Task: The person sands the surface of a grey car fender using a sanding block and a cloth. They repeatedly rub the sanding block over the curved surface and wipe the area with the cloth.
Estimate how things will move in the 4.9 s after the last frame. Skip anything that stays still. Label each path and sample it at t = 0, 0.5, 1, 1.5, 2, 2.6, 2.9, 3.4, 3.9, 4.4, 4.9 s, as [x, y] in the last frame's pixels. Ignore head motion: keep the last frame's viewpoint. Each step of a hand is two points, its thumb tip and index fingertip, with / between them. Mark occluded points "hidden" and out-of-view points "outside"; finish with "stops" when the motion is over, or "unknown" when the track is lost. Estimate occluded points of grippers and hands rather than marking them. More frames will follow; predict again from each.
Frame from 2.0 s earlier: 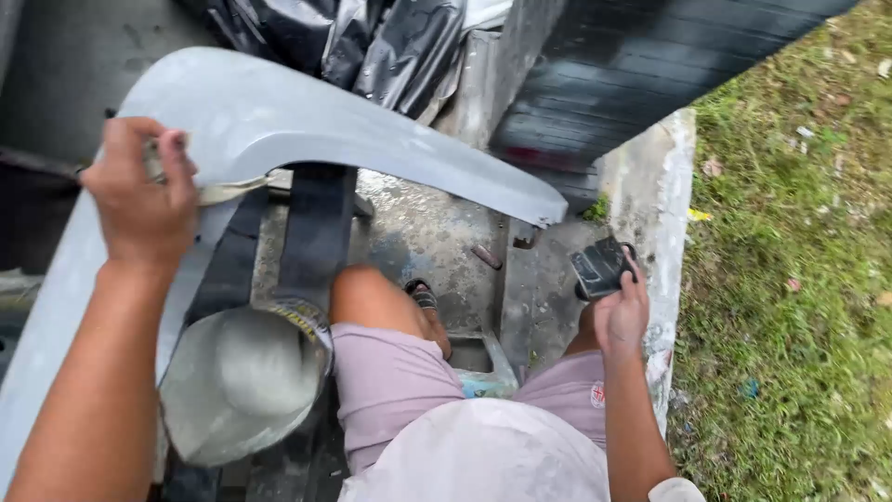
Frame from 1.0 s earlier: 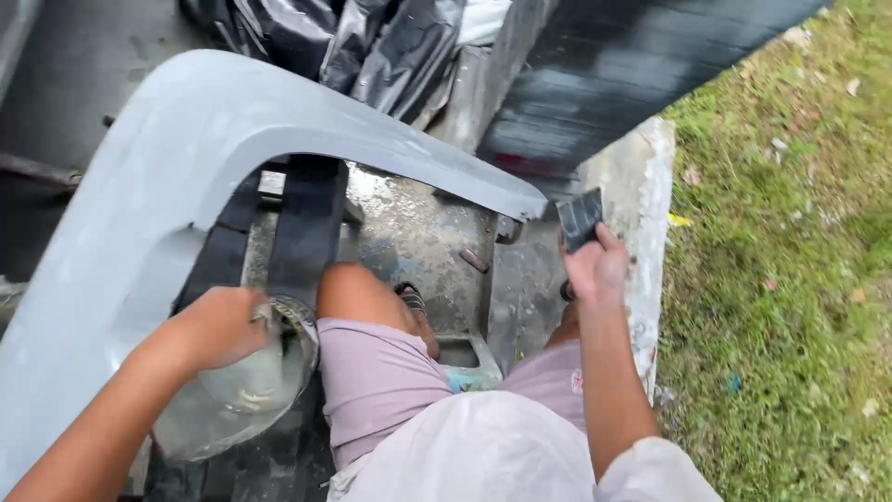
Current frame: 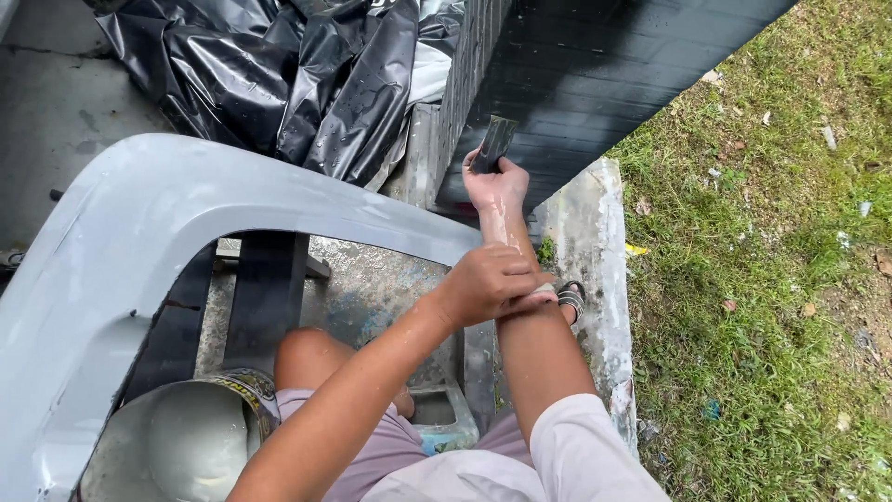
grey car fender panel: [123, 240] [123, 240] [123, 240] [123, 240] [123, 240] [123, 240] [123, 240] [123, 240] [103, 276] [99, 281] [90, 284]
beige cloth: [541, 294] [326, 157] [224, 412] [227, 432] [229, 449] [123, 265] [167, 304] [137, 300] [197, 242] [192, 248] [138, 288]
black sanding block: [493, 145] [433, 157] [397, 213] [391, 210] [394, 211] [387, 230] [398, 238] [394, 239] [248, 215] [259, 220] [219, 220]
left hand: [554, 293]/[533, 287] [319, 136]/[321, 143] [239, 417]/[224, 422] [259, 427]/[253, 410] [230, 439]/[220, 432] [125, 192]/[97, 192] [161, 242]/[146, 203] [131, 297]/[124, 294] [181, 198]/[186, 187] [179, 215]/[177, 189] [153, 267]/[115, 222]
right hand: [505, 161]/[493, 156] [454, 145]/[450, 142] [400, 209]/[401, 209] [392, 206]/[395, 209] [397, 209]/[399, 210] [395, 229]/[375, 219] [393, 234]/[385, 218] [394, 235]/[381, 217] [233, 223]/[242, 181] [241, 222]/[233, 180] [209, 226]/[182, 183]

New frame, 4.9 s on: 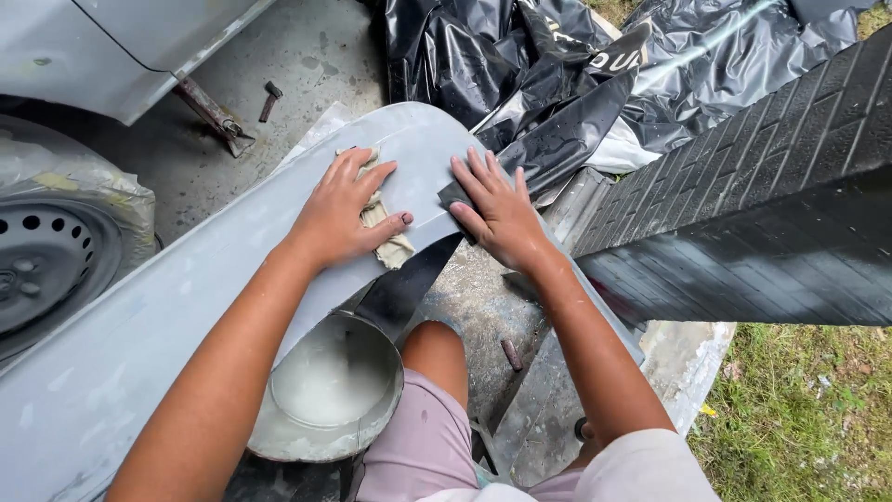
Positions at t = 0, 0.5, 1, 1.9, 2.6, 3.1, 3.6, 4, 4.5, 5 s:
grey car fender panel: [328, 195] [301, 211] [294, 218] [323, 206] [333, 201] [344, 199] [359, 202] [369, 197] [404, 185] [423, 174]
beige cloth: [382, 227] [325, 243] [329, 248] [325, 240] [319, 240] [318, 240] [311, 243] [304, 240] [443, 186] [445, 182]
black sanding block: [460, 205] [395, 231] [415, 245] [460, 219] [419, 230] [410, 237] [557, 273] [493, 217] [509, 225] hidden
left hand: [408, 220]/[394, 166] [340, 227]/[337, 186] [338, 230]/[339, 190] [336, 224]/[336, 187] [333, 221]/[332, 185] [333, 223]/[332, 186] [328, 224]/[328, 186] [319, 221]/[324, 182] [472, 176]/[474, 148] [462, 175]/[466, 147]
right hand: [452, 206]/[451, 160] [386, 244]/[372, 201] [401, 250]/[396, 207] [449, 215]/[449, 176] [401, 244]/[391, 203] [393, 250]/[388, 209] [548, 272]/[551, 240] [488, 208]/[484, 176] [505, 217]/[495, 188] [605, 306]/[584, 283]

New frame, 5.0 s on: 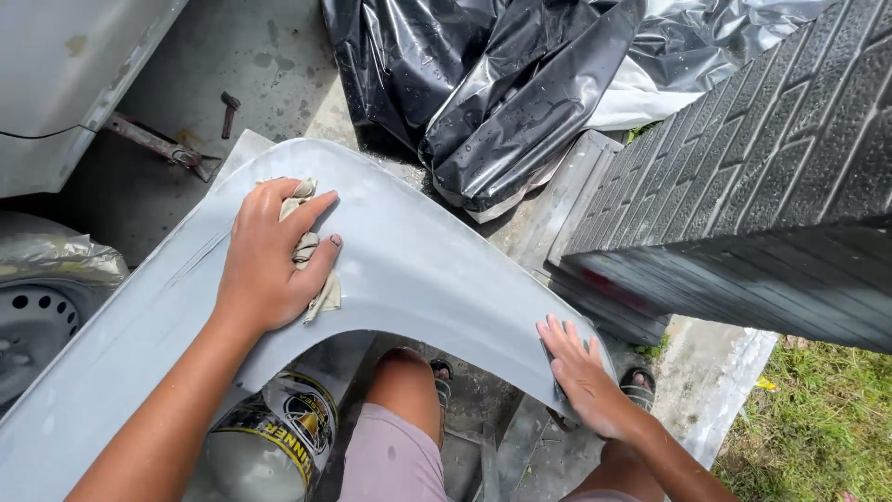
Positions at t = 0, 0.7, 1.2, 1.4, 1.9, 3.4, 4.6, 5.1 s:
grey car fender panel: [258, 265] [229, 260] [236, 263] [235, 269] [225, 273] [236, 276] [267, 267] [245, 287]
beige cloth: [309, 254] [311, 248] [320, 253] [312, 259] [318, 248] [323, 257] [299, 264] [381, 310]
black sanding block: hidden hidden hidden [387, 240] [365, 249] hidden [536, 343] [497, 329]
left hand: [331, 240]/[333, 201] [321, 232]/[331, 193] [327, 232]/[333, 193] [316, 227]/[324, 185] [310, 214]/[314, 176] [302, 227]/[330, 185] [302, 221]/[325, 191] [408, 301]/[409, 284]
right hand: [554, 360]/[535, 323] [393, 224]/[387, 189] [452, 265]/[442, 232] [371, 226]/[360, 189] [344, 231]/[339, 189] [519, 320]/[515, 288] [535, 327]/[524, 295] [496, 321]/[488, 284]

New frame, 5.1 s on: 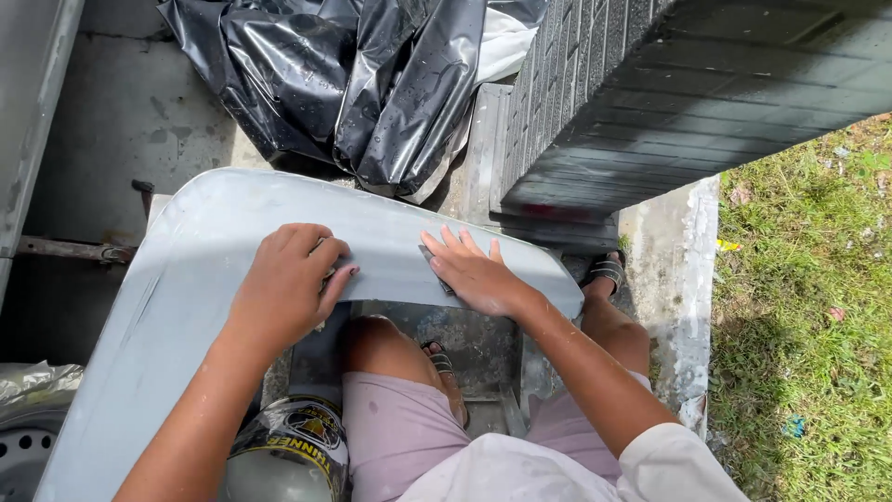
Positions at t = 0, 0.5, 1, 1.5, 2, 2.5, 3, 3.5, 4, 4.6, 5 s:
grey car fender panel: [188, 307] [199, 309] [207, 309] [211, 304] [218, 308] [224, 306] [216, 306] [201, 301] [205, 307] stops
beige cloth: [326, 286] [326, 287] [327, 288] [238, 281] [249, 253] [247, 249] [250, 252] [247, 246] [246, 245] [259, 242] [237, 238]
black sanding block: [440, 268] [405, 267] [368, 266] [359, 258] [462, 263] [492, 270] [518, 277] [458, 292] [422, 289] [479, 289] [332, 266]
left hand: [346, 268]/[344, 255] [502, 287]/[503, 276] [312, 234]/[312, 228] [267, 263]/[252, 237] [278, 236]/[253, 228] [273, 236]/[256, 223] [274, 235]/[255, 225] [265, 227]/[252, 224] [262, 226]/[249, 223] [268, 222]/[257, 221] [255, 221]/[249, 216]
right hand: [433, 258]/[420, 234] [502, 269]/[498, 252] [360, 260]/[346, 226] [354, 250]/[336, 218] [454, 250]/[443, 230] [536, 273]/[531, 259] [520, 287]/[516, 263] [449, 343]/[445, 272] [400, 351]/[412, 265] [460, 315]/[472, 263] [309, 302]/[322, 240]

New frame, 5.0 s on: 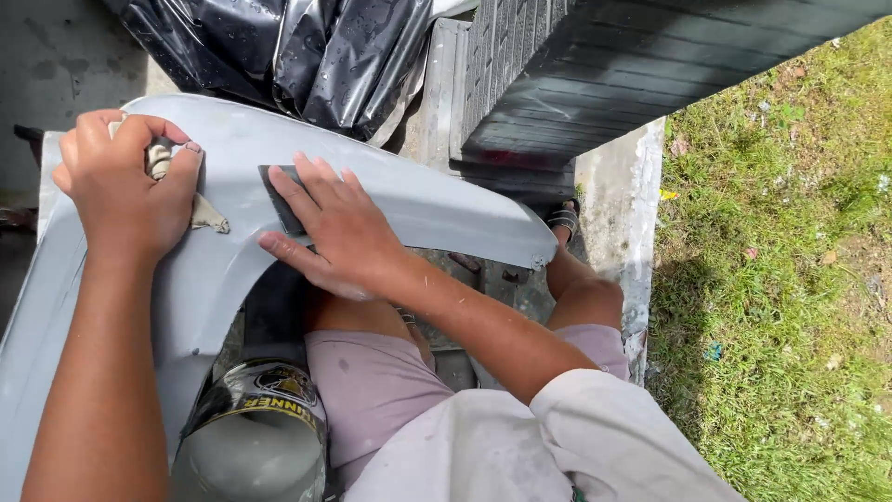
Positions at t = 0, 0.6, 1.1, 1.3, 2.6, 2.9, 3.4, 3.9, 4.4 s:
grey car fender panel: [139, 251] [191, 239] [203, 240] [205, 230] [219, 243] [216, 232] [213, 232] [211, 229] [227, 232]
beige cloth: [167, 170] [168, 175] [183, 171] [181, 163] [209, 164] [204, 154] [187, 162] [188, 160] [215, 161]
black sanding block: [288, 199] [414, 216] [479, 225] [474, 218] hidden hidden [478, 200] [503, 214] [504, 228]
left hand: [189, 151]/[180, 144] [201, 151]/[167, 157] [219, 146]/[189, 147] [218, 143]/[190, 144] [241, 147]/[218, 142] [239, 141]/[217, 134] [220, 144]/[202, 146] [222, 142]/[200, 139] [250, 144]/[226, 140]
right hand: [266, 238]/[274, 171] [514, 205]/[506, 206] [482, 214]/[483, 208] [468, 229]/[469, 208] [483, 169]/[484, 190] [500, 175]/[502, 191] [470, 200]/[478, 191] [500, 219]/[499, 208] [506, 244]/[499, 222]

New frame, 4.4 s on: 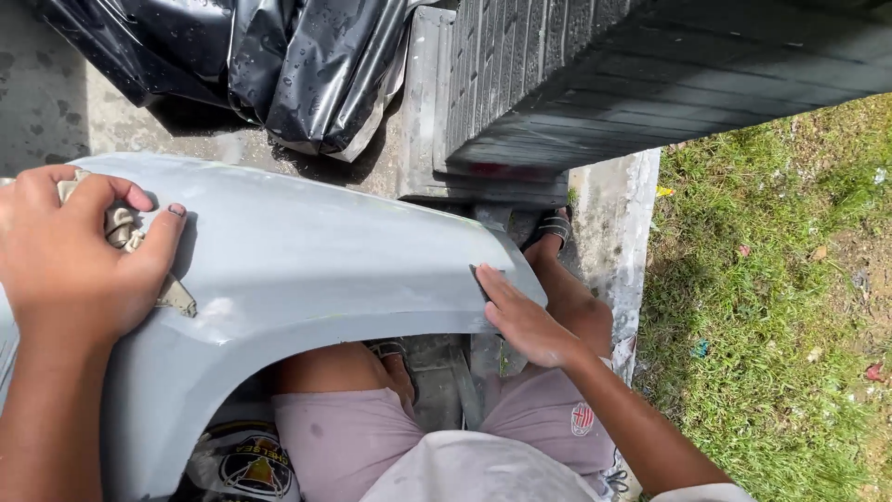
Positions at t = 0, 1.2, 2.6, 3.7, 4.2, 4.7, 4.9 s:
grey car fender panel: [146, 328] [121, 329] [133, 329] stops
beige cloth: [128, 237] [134, 220] [126, 224] [117, 230] [104, 227] stops
black sanding block: [484, 282] [364, 258] [395, 252] [493, 276] [485, 272] [493, 280] [477, 293]
left hand: [172, 211]/[142, 208] [160, 201]/[149, 204] [155, 199]/[143, 204] [157, 205]/[132, 207] [143, 194]/[123, 204] stops
right hand: [485, 305]/[479, 270] [372, 275]/[356, 239] [385, 266]/[387, 234] [478, 276]/[492, 296] [464, 258]/[473, 277] [470, 271]/[479, 290] [452, 303]/[476, 278]

